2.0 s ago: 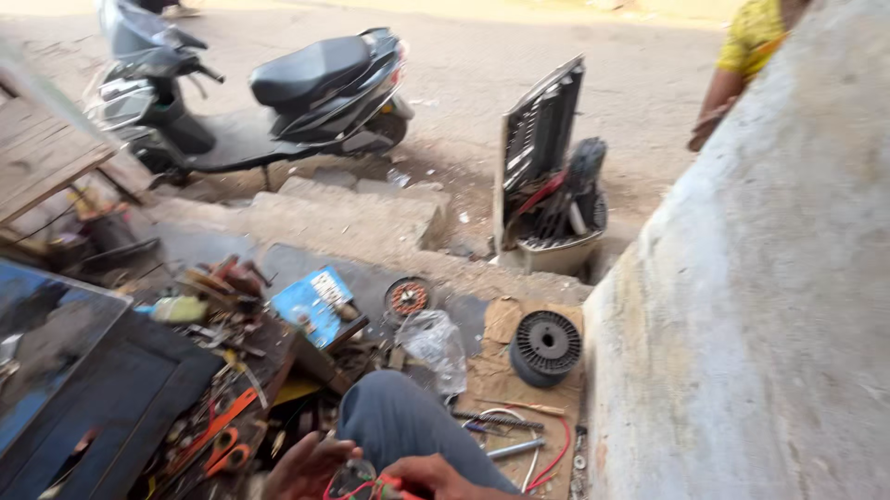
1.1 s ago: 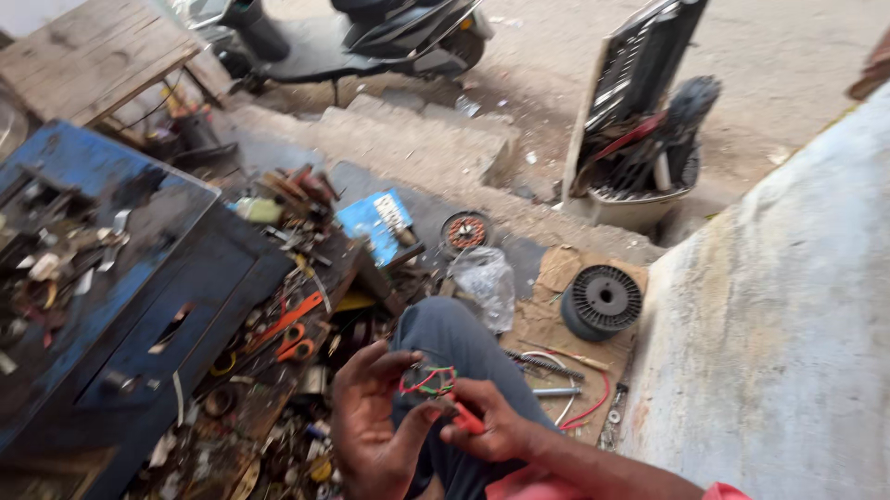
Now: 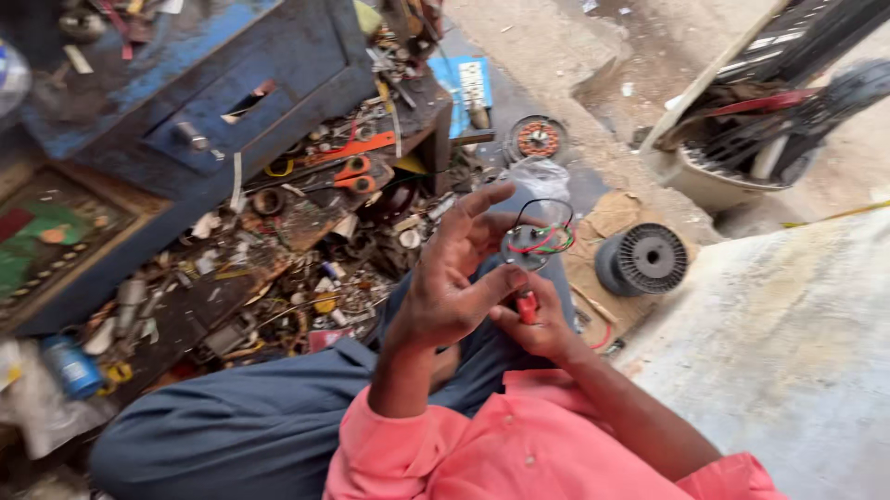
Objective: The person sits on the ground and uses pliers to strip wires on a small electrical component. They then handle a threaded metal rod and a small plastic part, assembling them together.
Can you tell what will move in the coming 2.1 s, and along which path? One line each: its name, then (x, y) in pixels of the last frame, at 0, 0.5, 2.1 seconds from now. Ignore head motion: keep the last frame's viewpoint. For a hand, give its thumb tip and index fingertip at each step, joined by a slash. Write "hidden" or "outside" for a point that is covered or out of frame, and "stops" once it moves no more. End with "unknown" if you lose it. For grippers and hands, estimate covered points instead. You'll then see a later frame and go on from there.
red-handled pliers: (526, 304) (522, 295) (483, 270)
small round metal component with colored wires: (530, 246) (524, 223) (471, 237)
left hand: (513, 269)/(498, 190) (548, 260)/(492, 190) (438, 201)/(460, 168)
right hand: (493, 311)/(496, 287) (492, 303)/(494, 286) (491, 283)/(481, 274)

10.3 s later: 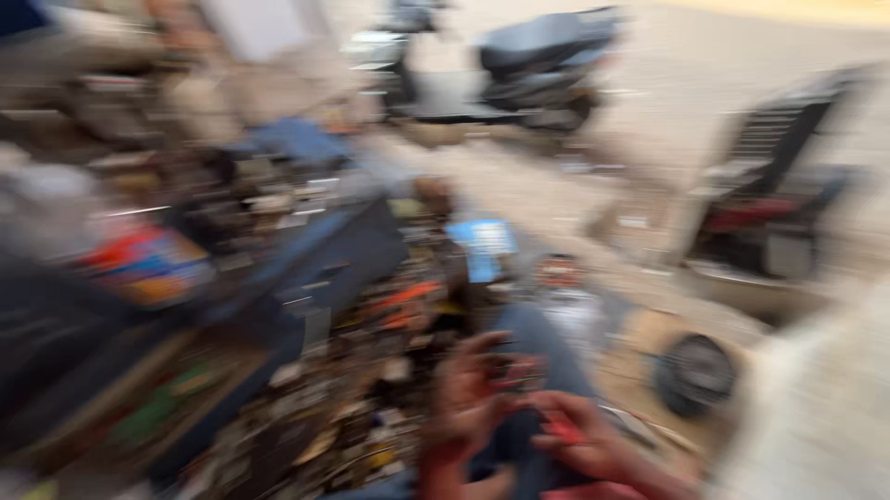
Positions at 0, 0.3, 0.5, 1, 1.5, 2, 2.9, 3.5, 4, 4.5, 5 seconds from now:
red-handled pliers: (556, 424) (550, 423) (536, 427) (544, 428) (546, 435) (570, 433) (558, 439) (556, 444) stops
small round metal component with colored wires: (512, 375) (508, 372) (487, 365) (494, 369) (499, 377) (501, 368) (498, 378) (497, 391) (498, 396) (495, 393) (504, 387)
left hand: (514, 398)/(503, 332) (496, 402)/(487, 331) (509, 386)/(460, 331) (527, 392)/(459, 328) (500, 408)/(462, 324) (536, 391)/(487, 328) (520, 418)/(459, 332) (518, 426)/(451, 338) (509, 435)/(470, 345) (516, 422)/(466, 346) (500, 413)/(464, 344)
right hand: (531, 443)/(522, 405) (535, 446)/(518, 408) (517, 447)/(507, 409) (519, 450)/(519, 424) (519, 457)/(513, 422) outside/(513, 441) (529, 460)/(528, 440) (527, 462)/(524, 443) (524, 464)/(522, 435) (522, 465)/(522, 441) (521, 462)/(532, 444)

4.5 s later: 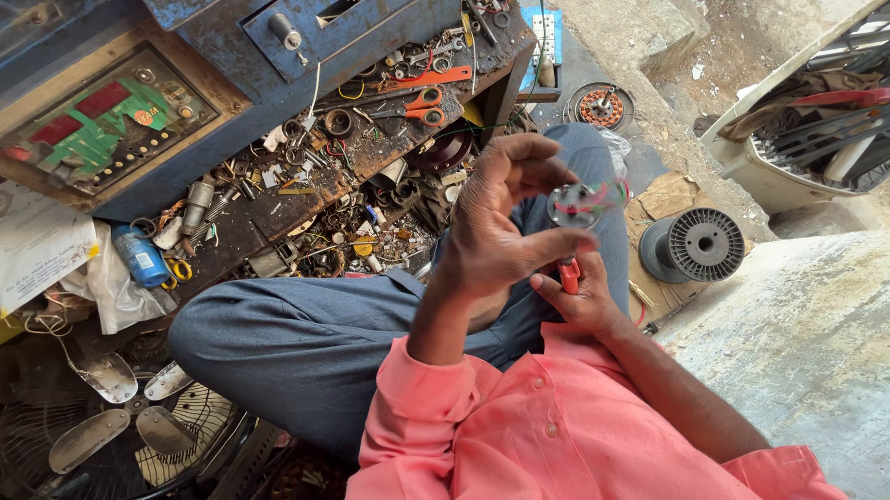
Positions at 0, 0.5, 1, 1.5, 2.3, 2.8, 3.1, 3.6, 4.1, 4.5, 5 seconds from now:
red-handled pliers: (569, 274) (569, 270) (568, 272) (570, 277) (567, 276) (548, 278) (540, 261) stops
small round metal component with colored wires: (574, 207) (580, 204) (569, 210) (576, 205) (572, 201) (549, 195) (505, 197) (512, 196) (555, 186) stops
left hand: (587, 243)/(555, 143) (568, 229)/(545, 141) (564, 235)/(544, 134) (577, 247)/(542, 131) (583, 245)/(531, 128) (551, 247)/(537, 132) (380, 169)/(346, 84) (539, 226)/(488, 121) (569, 222)/(510, 119) (575, 215)/(510, 110) (554, 209)/(517, 102)
right hand: (533, 281)/(539, 261) (535, 279)/(550, 266) (535, 282)/(550, 268) (536, 281)/(544, 270) (533, 282)/(540, 264) (516, 288)/(521, 253) (521, 278)/(521, 238) (523, 275)/(523, 231) stops

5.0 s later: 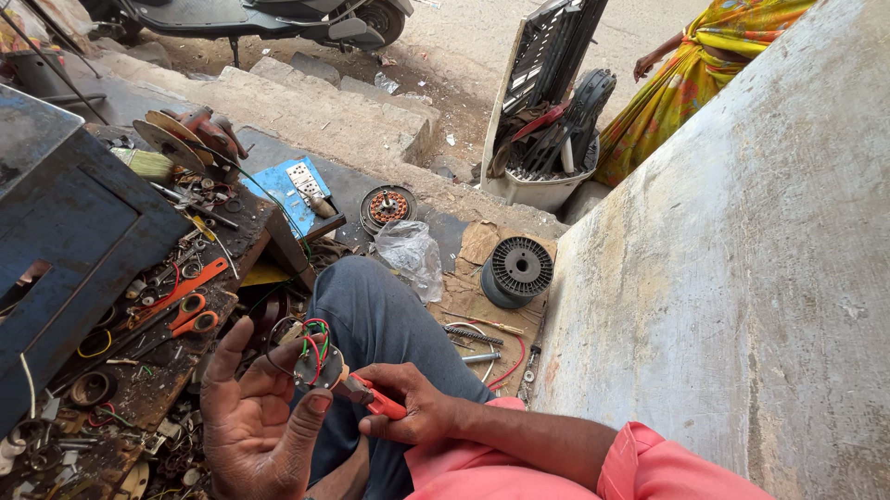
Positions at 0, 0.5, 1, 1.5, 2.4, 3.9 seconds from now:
red-handled pliers: (375, 399) (373, 400) (370, 400) (376, 401) (375, 401) (410, 389)
small round metal component with colored wires: (317, 362) (315, 364) (313, 369) (324, 379) (315, 374) (330, 361)
left hand: (322, 390)/(243, 318) (334, 389)/(244, 325) (342, 401)/(250, 325) (324, 404)/(266, 321) (331, 397)/(255, 326) (332, 403)/(272, 316)
right hand: (365, 429)/(347, 385) (363, 427)/(343, 385) (361, 429)/(341, 385) (368, 428)/(347, 386) (362, 428)/(343, 386) (383, 416)/(378, 395)

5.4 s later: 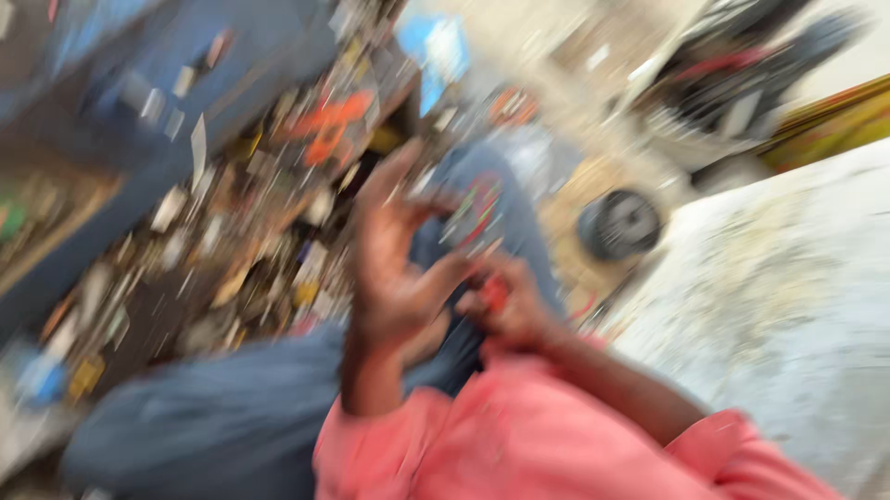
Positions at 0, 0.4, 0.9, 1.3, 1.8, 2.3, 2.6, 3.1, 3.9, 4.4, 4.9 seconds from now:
red-handled pliers: (492, 290) (481, 286) (515, 274) (510, 278) (509, 279) (511, 279) (507, 274) (509, 275) (509, 277) (509, 277) (521, 269)
small round metal component with colored wires: (473, 222) (473, 219) (504, 206) (491, 215) (487, 216) (492, 210) (487, 212) (491, 203) (487, 210) (486, 216) (496, 206)
left hand: (466, 256)/(405, 166) (462, 247)/(425, 156) (496, 236)/(451, 139) (514, 255)/(439, 152) (502, 254)/(453, 157) (530, 245)/(443, 154) (484, 243)/(440, 147) (520, 235)/(442, 158) (519, 244)/(427, 149) (496, 252)/(444, 147) (508, 246)/(447, 138)
right hand: (461, 302)/(459, 276) (458, 301)/(460, 272) (483, 289)/(483, 260) (484, 293)/(485, 265) (479, 292)/(479, 271) (479, 294)/(477, 264) (477, 289)/(488, 271) (476, 290)/(478, 266) (477, 293)/(477, 263) (478, 292)/(491, 276) (485, 285)/(494, 272)

